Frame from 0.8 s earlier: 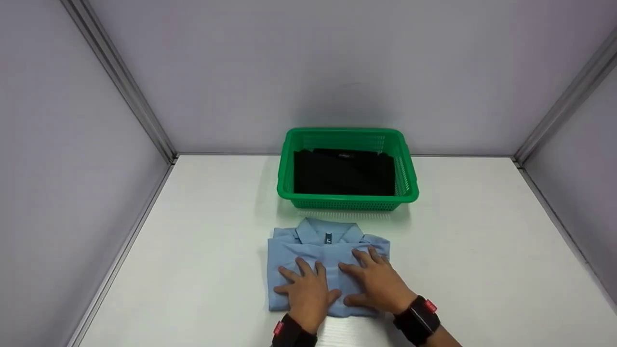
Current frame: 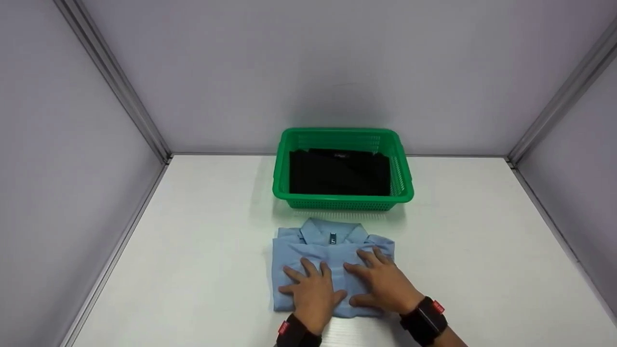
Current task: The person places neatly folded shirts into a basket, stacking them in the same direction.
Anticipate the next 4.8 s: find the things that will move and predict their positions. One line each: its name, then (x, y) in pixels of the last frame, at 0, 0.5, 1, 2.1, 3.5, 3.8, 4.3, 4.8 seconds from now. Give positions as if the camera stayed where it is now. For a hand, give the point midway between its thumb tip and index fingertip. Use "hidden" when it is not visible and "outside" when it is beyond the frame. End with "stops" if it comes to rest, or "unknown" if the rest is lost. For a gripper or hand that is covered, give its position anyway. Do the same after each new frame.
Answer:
left hand: (335, 275) (334, 276) (324, 282) (285, 246) (291, 240) stops
right hand: (347, 281) (347, 281) (347, 280) (351, 277) (380, 256) (378, 253) (377, 251) (370, 258)

